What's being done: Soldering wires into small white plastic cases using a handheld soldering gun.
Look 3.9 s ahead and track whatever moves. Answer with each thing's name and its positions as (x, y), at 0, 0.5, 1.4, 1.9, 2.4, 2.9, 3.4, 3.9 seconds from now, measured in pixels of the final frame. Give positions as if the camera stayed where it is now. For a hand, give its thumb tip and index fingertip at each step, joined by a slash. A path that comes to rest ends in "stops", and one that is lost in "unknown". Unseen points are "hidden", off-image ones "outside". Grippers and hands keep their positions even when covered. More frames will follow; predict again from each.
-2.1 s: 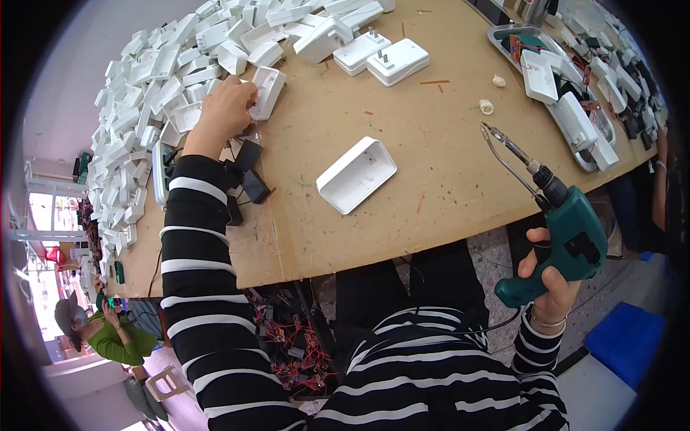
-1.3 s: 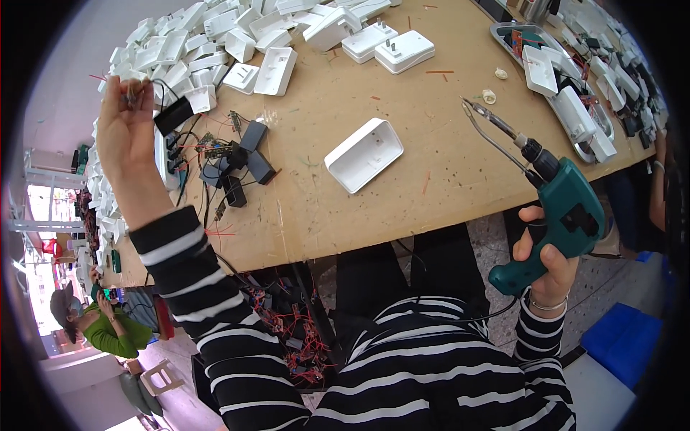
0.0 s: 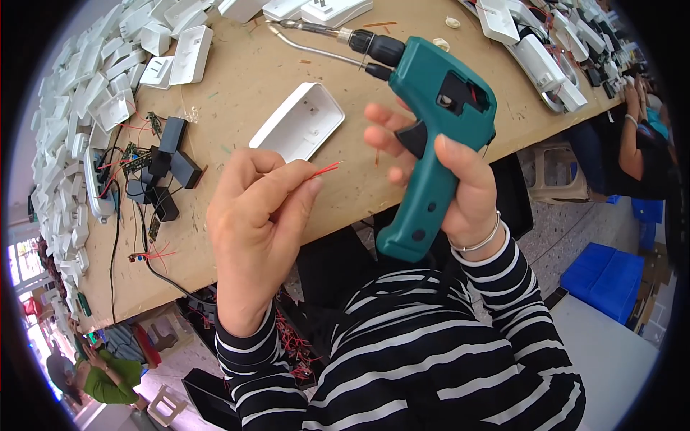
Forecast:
teal soldering gun: (442, 106) (420, 110) (433, 131) (432, 129) (432, 134) (498, 170) (499, 256) (483, 245)
white plastic case: (298, 124) (316, 135) (335, 139) (337, 140) (341, 146) (337, 132) (339, 128) (338, 126)
circuit board with red wires and black capacitor: (321, 171) (232, 225) (243, 222) (335, 178) (274, 222) (254, 225) stops
left hand: (308, 183)/(308, 169) (324, 191)/(328, 178) (339, 189)/(336, 189) (311, 176)/(319, 177) (300, 200)/(296, 190) (329, 142)/(326, 139) (329, 137)/(325, 136) (331, 137)/(329, 136)
right hand: (440, 136)/(392, 96) (414, 131)/(379, 103) (425, 154)/(400, 115) (419, 155)/(401, 113) (416, 157)/(402, 117) (471, 200)/(454, 143) (457, 294)/(463, 234) (444, 286)/(452, 223)

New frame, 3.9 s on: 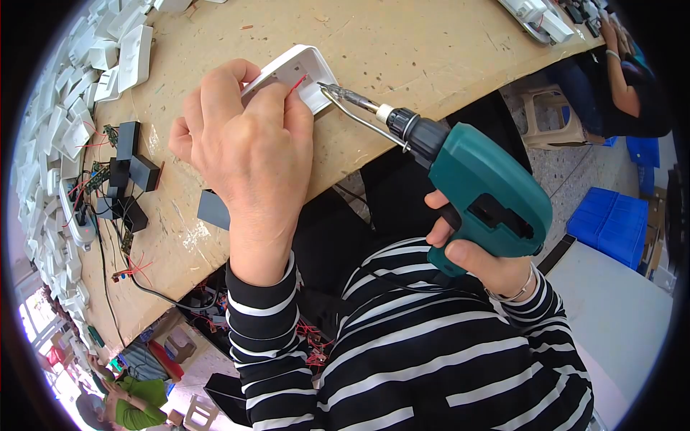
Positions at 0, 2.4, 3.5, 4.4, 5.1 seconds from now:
teal soldering gun: (487, 194) (474, 166) (477, 170) (534, 198) (541, 190)
right hand: (447, 250)/(445, 173) (435, 239)/(441, 174) (435, 237)/(447, 203) (470, 276)/(486, 157) (496, 249)/(500, 145)

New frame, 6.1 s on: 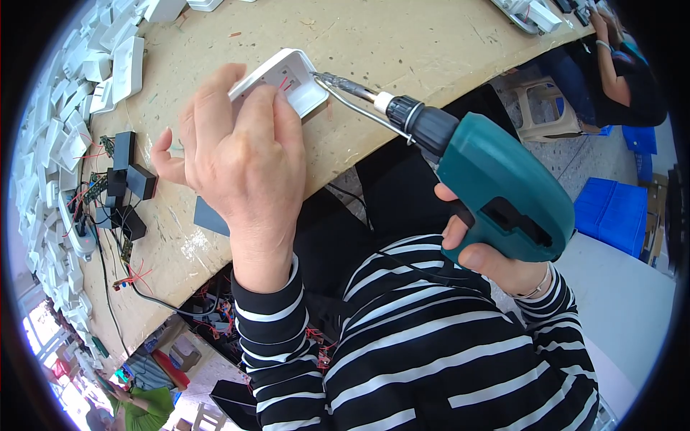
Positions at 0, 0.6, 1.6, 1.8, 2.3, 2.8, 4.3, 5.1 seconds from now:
teal soldering gun: (502, 192) (477, 174) (467, 157) (465, 156) (459, 154) (457, 152) (469, 168) (548, 142)
circuit board with red wires and black capacitor: (210, 217) (210, 215) (211, 217) (211, 215) (211, 215) (211, 215) (212, 216) (272, 111)
left hand: (273, 98)/(273, 99) (266, 95)/(268, 100) (265, 91)/(264, 89) (266, 91)/(264, 89) (263, 91)/(262, 90) (264, 91)/(265, 94) (264, 93)/(268, 101) (255, 106)/(229, 79)
right hand: (455, 257)/(458, 166) (437, 243)/(433, 175) (433, 227)/(424, 167) (425, 230)/(426, 169) (428, 227)/(430, 145) (428, 228)/(432, 138) (429, 244)/(434, 159) (518, 194)/(505, 107)

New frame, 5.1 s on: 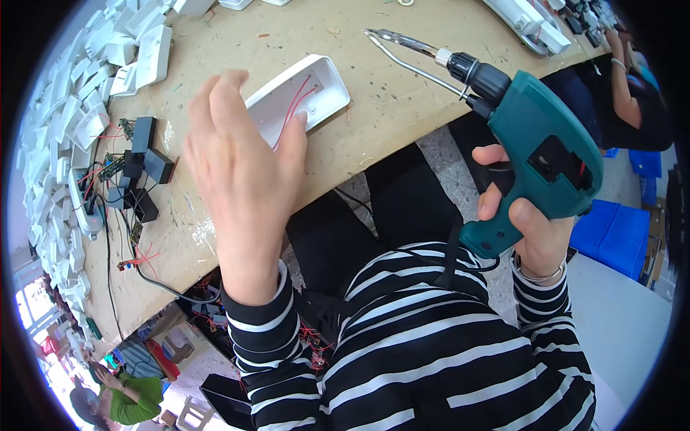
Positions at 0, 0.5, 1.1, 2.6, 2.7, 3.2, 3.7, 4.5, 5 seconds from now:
teal soldering gun: (544, 156) (554, 129) (514, 65) (543, 99) (545, 100) (540, 96) (534, 90) (492, 83) (405, 62)
white plastic case: (296, 100) (134, 261) hidden hidden hidden hidden hidden hidden hidden
white plastic case: (153, 56) (153, 56) hidden (253, 104) (245, 106) stops
circuit board with red wires and black capacitor: (291, 113) (192, 301) hidden hidden hidden hidden hidden hidden hidden
circuit board with red wires and black capacitor: hidden hidden hidden hidden hidden (121, 177) (73, 180) (232, 199) (270, 156)
left hand: (276, 107)/(254, 80) (148, 285)/(135, 257) (245, 428)/outside (245, 102)/(230, 78) (182, 135)/(169, 130) (98, 145)/(106, 146) (35, 161)/(42, 154) (258, 186)/(261, 170) (287, 151)/(287, 138)
right hand: (513, 203)/(506, 123) (538, 184)/(520, 106) (511, 116)/(470, 55) (537, 148)/(507, 83) (541, 149)/(511, 84) (533, 136)/(507, 81) (526, 128)/(501, 77) (496, 112)/(449, 73) (414, 88)/(364, 66)

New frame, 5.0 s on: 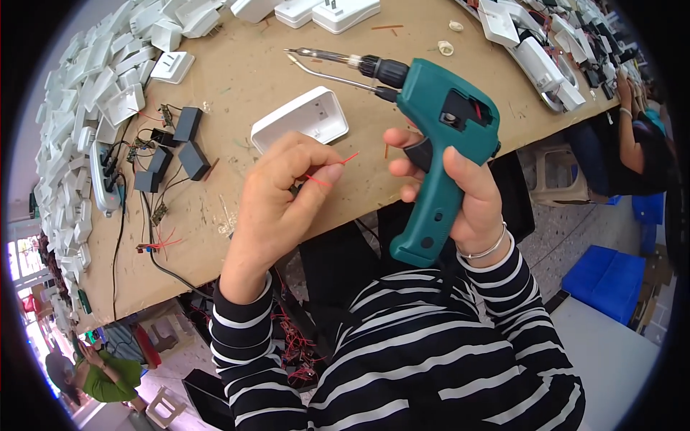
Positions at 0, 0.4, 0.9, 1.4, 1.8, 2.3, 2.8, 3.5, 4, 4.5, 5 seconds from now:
teal soldering gun: (447, 116) (411, 97) (416, 98) (504, 216) (478, 221) (467, 212) (465, 193) (462, 183) stops
white plastic case: (300, 121) (300, 121) (300, 121) (308, 118) (308, 115) stops
circuit board with red wires and black capacitor: (318, 176) (230, 235) (235, 239) (243, 243) stops
left hand: (334, 174)/(336, 162) (320, 168)/(321, 158) (325, 168)/(326, 157) (310, 140)/(307, 136) (307, 131)/(303, 129) (309, 131)/(303, 132) stops
right hand: (453, 142)/(410, 111) (409, 113)/(372, 96) (414, 115)/(382, 100) (470, 263)/(469, 192) (439, 274)/(443, 209) (430, 261)/(434, 200) (434, 247)/(434, 192) (429, 237)/(436, 187) (430, 239)/(438, 174) stops

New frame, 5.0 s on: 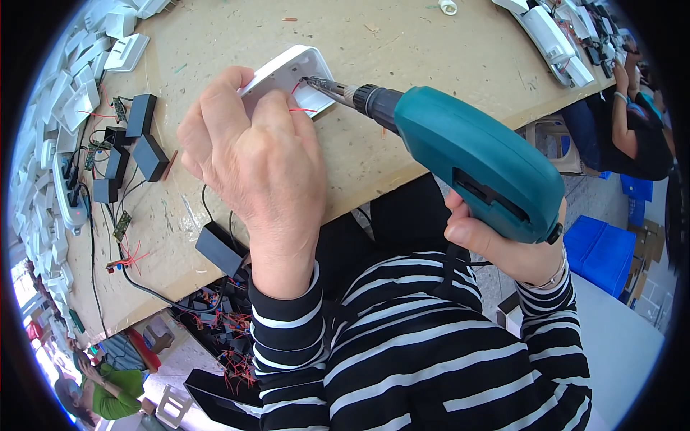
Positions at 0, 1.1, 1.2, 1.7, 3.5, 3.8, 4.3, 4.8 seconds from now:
teal soldering gun: (479, 164) (482, 170) (482, 170) (511, 184) (466, 101) (416, 85) (411, 79) (502, 89)
white plastic case: (288, 83) (289, 82) (289, 82) (285, 83) (276, 93) stops
left hand: (286, 109)/(277, 104) (284, 110)/(278, 106) (284, 110)/(278, 106) (284, 110)/(276, 108) (326, 151)/(316, 135) (327, 154)/(317, 139) (327, 156)/(321, 140) (300, 138)/(294, 129)
right hand: (444, 237)/(453, 156) (443, 241)/(454, 154) (443, 241)/(454, 155) (466, 248)/(473, 162) (413, 164)/(417, 82) (368, 156)/(359, 96) (361, 149)/(351, 95) (431, 143)/(443, 57)

